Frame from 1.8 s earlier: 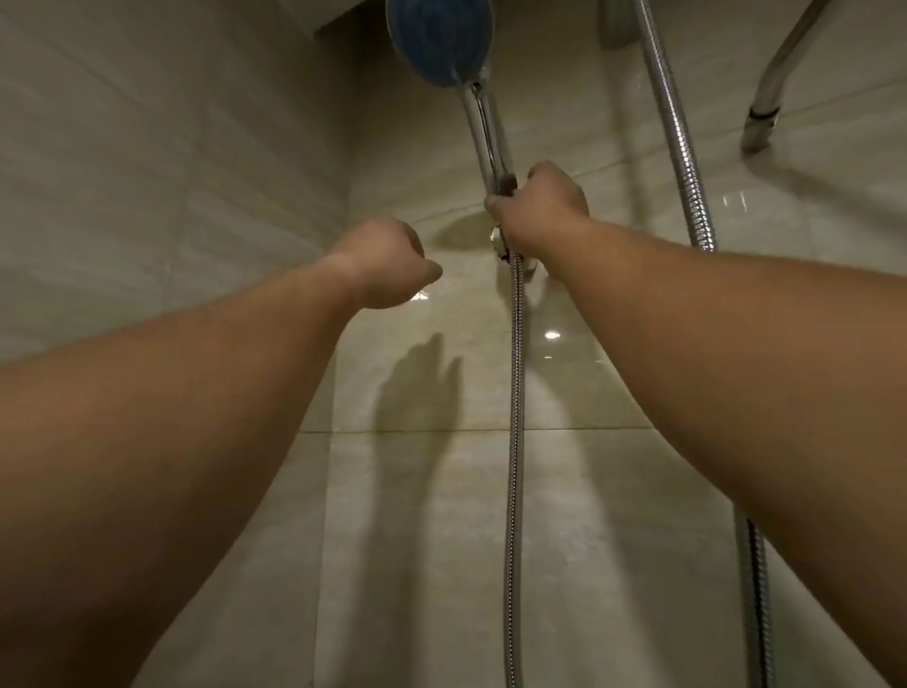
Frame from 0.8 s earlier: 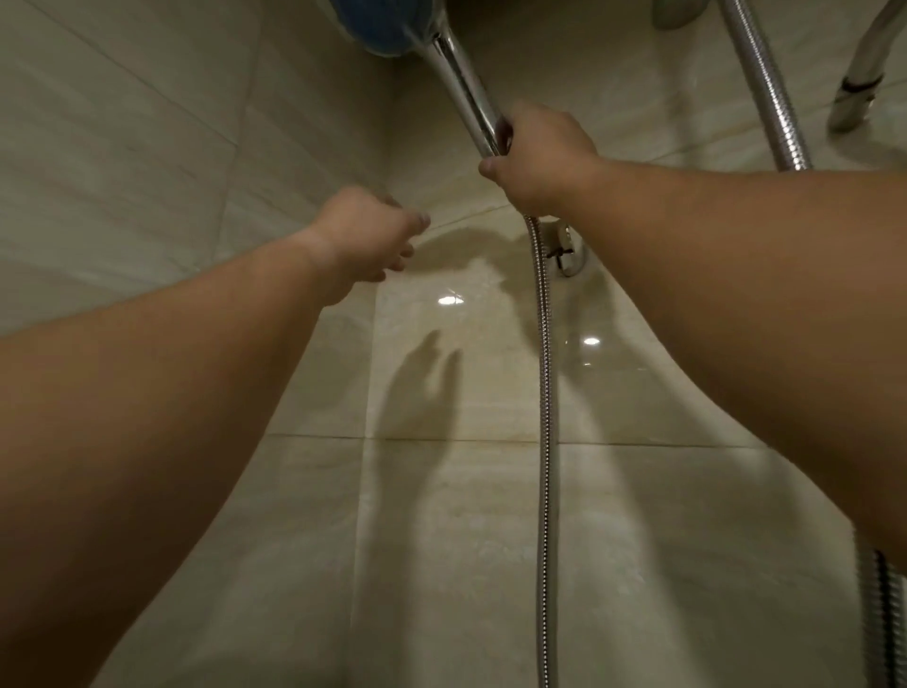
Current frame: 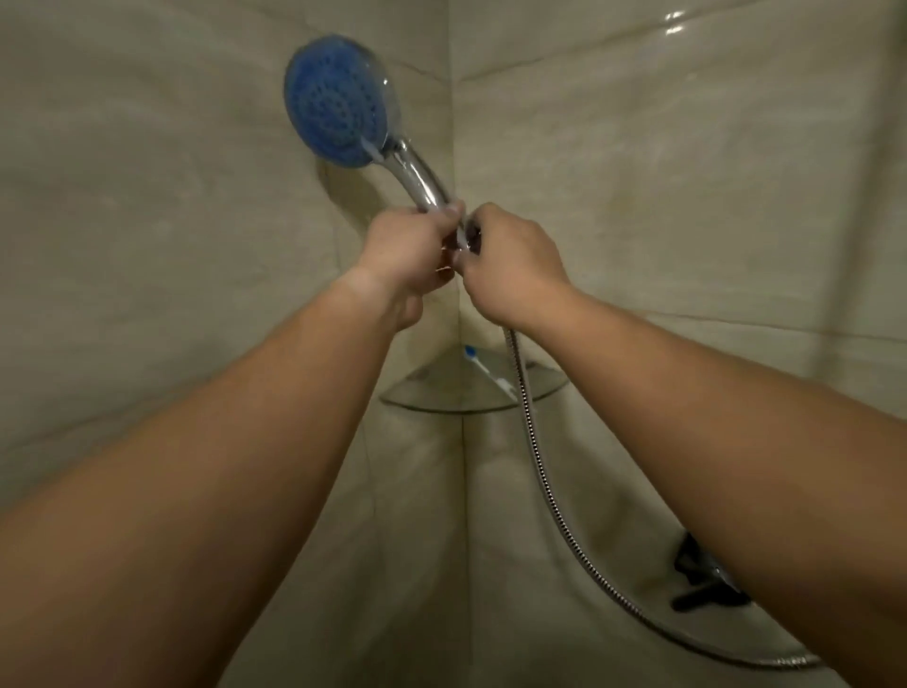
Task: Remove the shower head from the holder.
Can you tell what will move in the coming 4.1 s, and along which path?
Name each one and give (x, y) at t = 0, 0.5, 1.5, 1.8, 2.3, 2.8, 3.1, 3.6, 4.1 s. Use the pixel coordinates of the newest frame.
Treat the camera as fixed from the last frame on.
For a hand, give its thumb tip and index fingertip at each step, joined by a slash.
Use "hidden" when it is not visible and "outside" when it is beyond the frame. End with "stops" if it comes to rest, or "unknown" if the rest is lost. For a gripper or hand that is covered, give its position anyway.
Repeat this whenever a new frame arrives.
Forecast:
chrome shower head with blue face: (398, 159) (418, 254) (347, 395) (343, 399) (357, 406) (358, 404) (351, 397) (351, 392) (361, 388)
flexible metal shower hose: (624, 603) (606, 595) (605, 662) (588, 622) (580, 600) (578, 612) (568, 598) (559, 592) (562, 599)
left hand: (458, 214)/(462, 223) (465, 303)/(470, 307) (420, 423)/(421, 422) (411, 426)/(413, 422) (424, 429)/(431, 431) (424, 428)/(425, 427) (418, 421)/(414, 421) stops
right hand: (455, 250)/(468, 239) (469, 352)/(478, 347) (452, 494)/(464, 478) (451, 473)/(449, 481) (460, 470)/(457, 468) (454, 479)/(457, 462) (450, 468)/(439, 458) (438, 472)/(429, 454) (442, 477)/(435, 453)

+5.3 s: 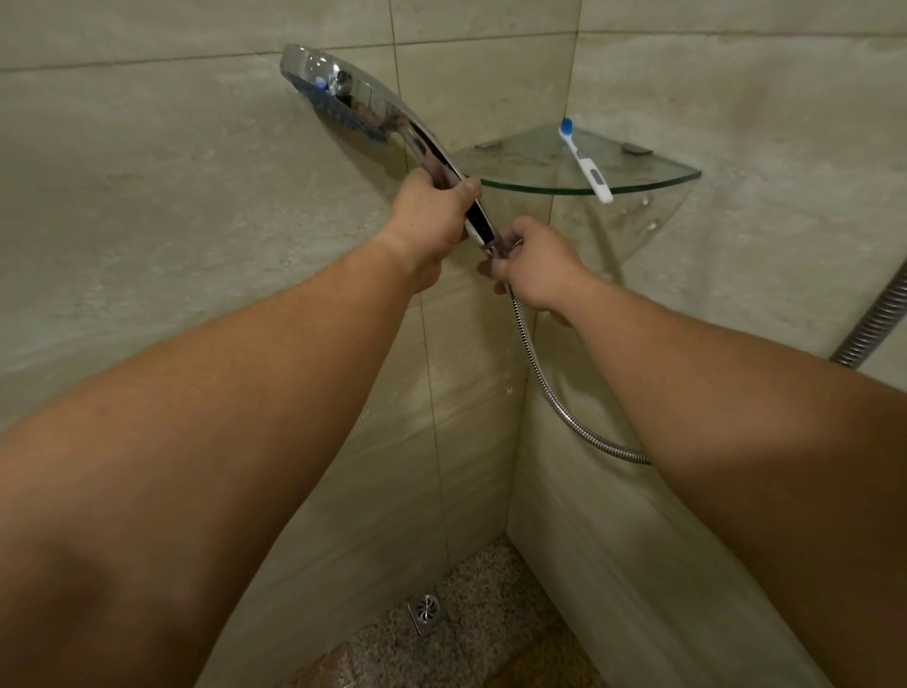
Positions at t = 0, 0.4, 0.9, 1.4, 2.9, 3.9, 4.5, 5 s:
chrome shower head with blue face: (404, 126) (389, 122) (380, 113) (377, 108) stops
flexible metal shower hose: (595, 441) (584, 429) (566, 428) (563, 426) (565, 420) (576, 433) (577, 434) (594, 449)
left hand: (470, 190)/(465, 188) (459, 187)/(450, 187) (449, 184)/(440, 182) (448, 180)/(438, 181) (450, 174)/(443, 173) (448, 172)/(442, 169) (450, 171)/(442, 167) (448, 173)/(435, 170)
right hand: (479, 271)/(498, 255) (477, 252)/(469, 240) (455, 248)/(445, 236) (449, 257)/(447, 231) (458, 257)/(477, 237) (469, 243)/(460, 235) (468, 248)/(463, 234) (472, 275)/(485, 262)

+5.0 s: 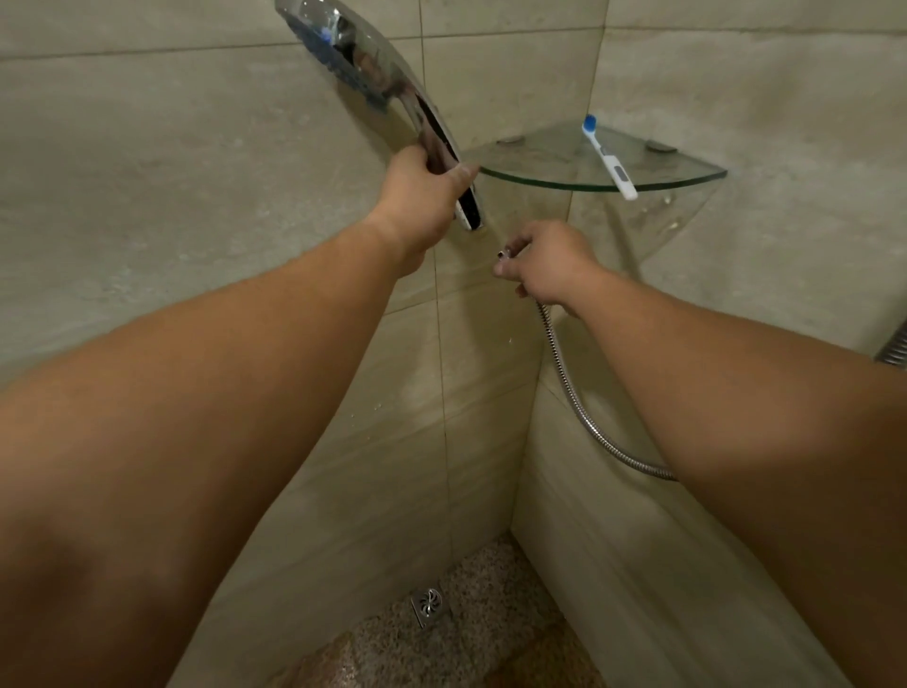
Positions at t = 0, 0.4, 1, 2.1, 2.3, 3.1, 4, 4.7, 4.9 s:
chrome shower head with blue face: (405, 94) (415, 133) (422, 180) (471, 304) (481, 318) (458, 327) (452, 368) (433, 374) (431, 363)
flexible metal shower hose: (609, 447) (517, 307) outside outside outside (754, 526) stops
left hand: (471, 167)/(458, 164) (471, 210)/(457, 204) (472, 252)/(460, 239) (510, 364)/(505, 348) (518, 379)/(513, 363) (496, 388)/(484, 369) (471, 441)/(461, 431) (447, 426)/(451, 428) (437, 418)/(440, 414)
right hand: (491, 270)/(504, 257) (504, 294)/(519, 293) (543, 359)/(549, 362) (609, 501)/(606, 502) (623, 509)/(627, 518) (594, 495)/(581, 489) (423, 471)/(453, 450) (455, 450)/(474, 462) (543, 323)/(541, 321)

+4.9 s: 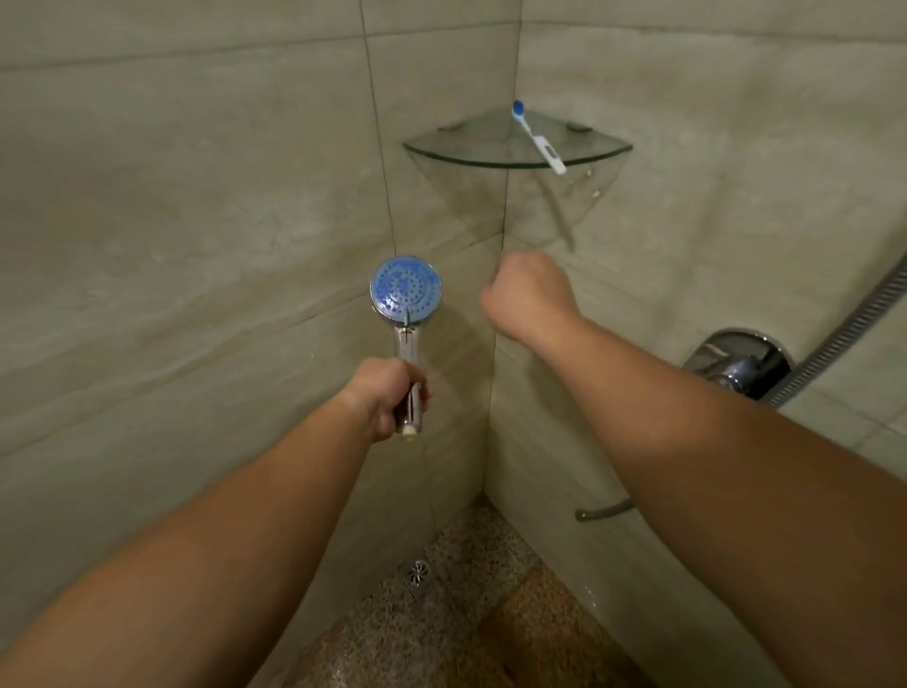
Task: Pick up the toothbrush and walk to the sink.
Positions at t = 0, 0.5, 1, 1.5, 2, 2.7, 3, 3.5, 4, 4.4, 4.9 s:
chrome shower head with blue face: (407, 335) (404, 317) (382, 336) (285, 426) (67, 580) outside outside hidden hidden hidden hidden
white and blue toothbrush: (540, 139) (528, 129) (522, 119) (428, 370) (239, 478) outside outside outside hidden hidden hidden
left hand: (419, 382)/(421, 378) (413, 362)/(410, 351) (392, 381)/(390, 370) (284, 465)/(289, 454) (87, 633)/(88, 614) outside outside unknown
right hand: (502, 285)/(499, 284) (540, 137)/(559, 134) (549, 146)/(553, 133) (433, 384)/(433, 386) (249, 491)/(242, 493) outside outside outside unknown

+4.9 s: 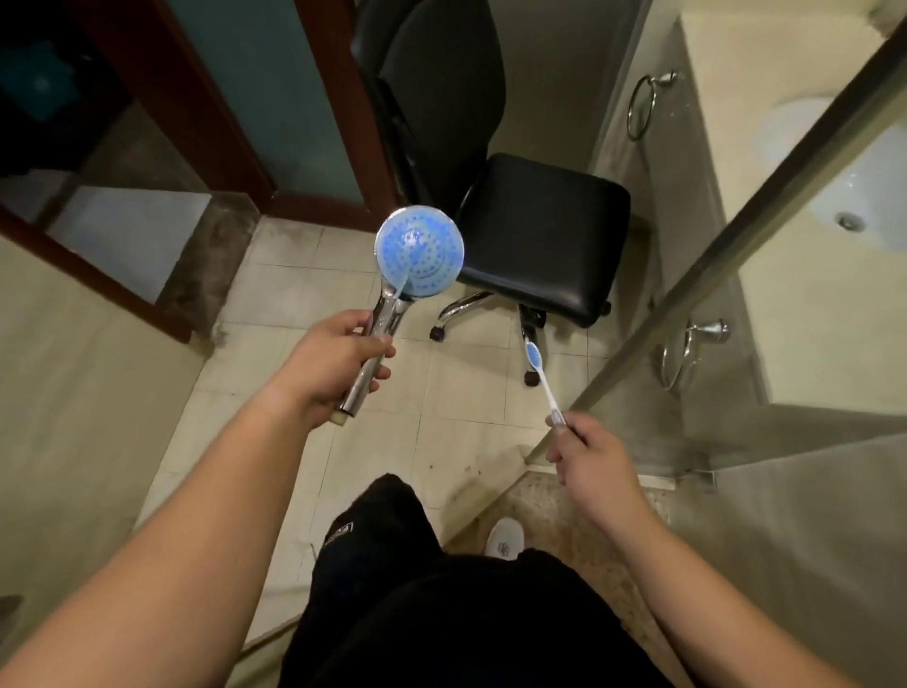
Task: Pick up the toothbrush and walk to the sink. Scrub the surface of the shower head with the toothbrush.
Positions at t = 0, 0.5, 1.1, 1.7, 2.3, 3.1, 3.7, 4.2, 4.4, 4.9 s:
chrome shower head with blue face: (393, 305) (374, 239) (556, 142) (689, 116) (861, 88) (898, 105) (854, 133) (860, 130) (844, 137) (843, 131)
white and blue toothbrush: (553, 403) (505, 239) (577, 272) (729, 198) (811, 200) (882, 174) (896, 150) (904, 147) (884, 152) (885, 153)
left hand: (386, 342)/(390, 334) (359, 264)/(366, 261) (530, 161)/(537, 158) (660, 127)/(669, 129) (822, 102)/(833, 104) (881, 108)/(875, 115) (842, 132)/(830, 139) (842, 134)/(856, 135) (828, 138)/(844, 140) (827, 133)/(845, 137)
right hand: (558, 425)/(542, 429) (501, 258)/(487, 264) (562, 287)/(547, 278) (701, 213)/(690, 199) (784, 209)/(779, 196) (870, 176)/(866, 173) (887, 156)/(885, 156) (899, 146)/(890, 156) (880, 152)/(868, 159) (881, 153)/(867, 160)

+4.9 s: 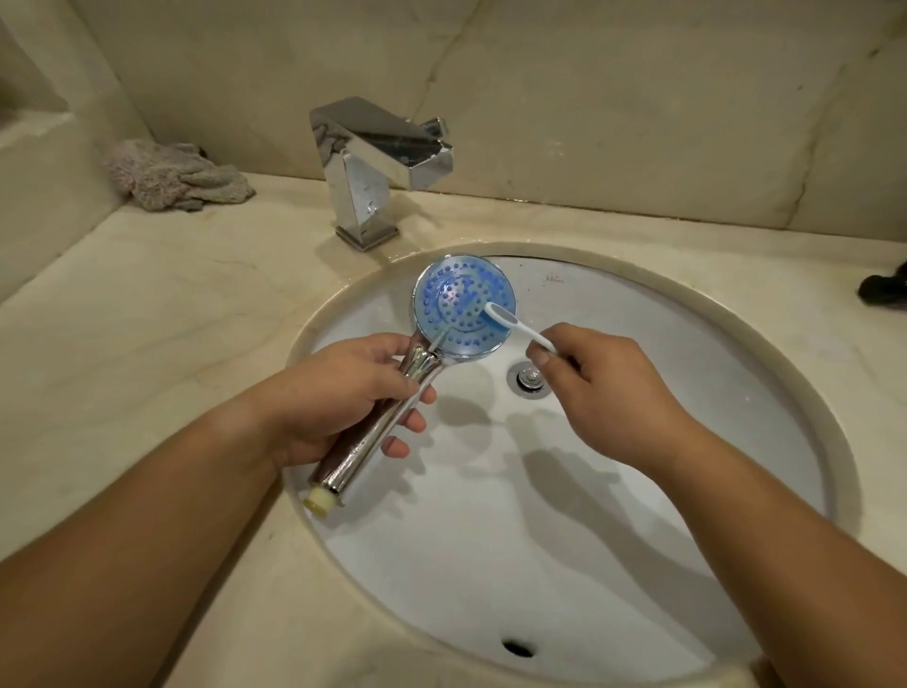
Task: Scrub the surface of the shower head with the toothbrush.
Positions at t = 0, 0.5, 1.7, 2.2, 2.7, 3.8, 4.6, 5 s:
chrome shower head with blue face: (421, 365) (415, 362) (423, 355) (432, 353) (436, 360) (433, 360) (432, 341) (434, 346)
white and blue toothbrush: (548, 346) (545, 352) (519, 318) (531, 308) (513, 332) (517, 323) (497, 335) (488, 345)
left hand: (411, 392)/(437, 366) (416, 364)/(427, 367) (419, 348)/(432, 364) (429, 343)/(440, 364) (435, 343)/(446, 366) (434, 340)/(446, 359) (427, 326)/(451, 338) (426, 330)/(447, 343)
right hand: (538, 348)/(550, 378) (525, 354)/(539, 378) (526, 324)/(531, 333) (538, 328)/(536, 332) (526, 342)/(521, 345) (522, 331)/(515, 330) (480, 320)/(501, 326) (478, 332)/(496, 340)

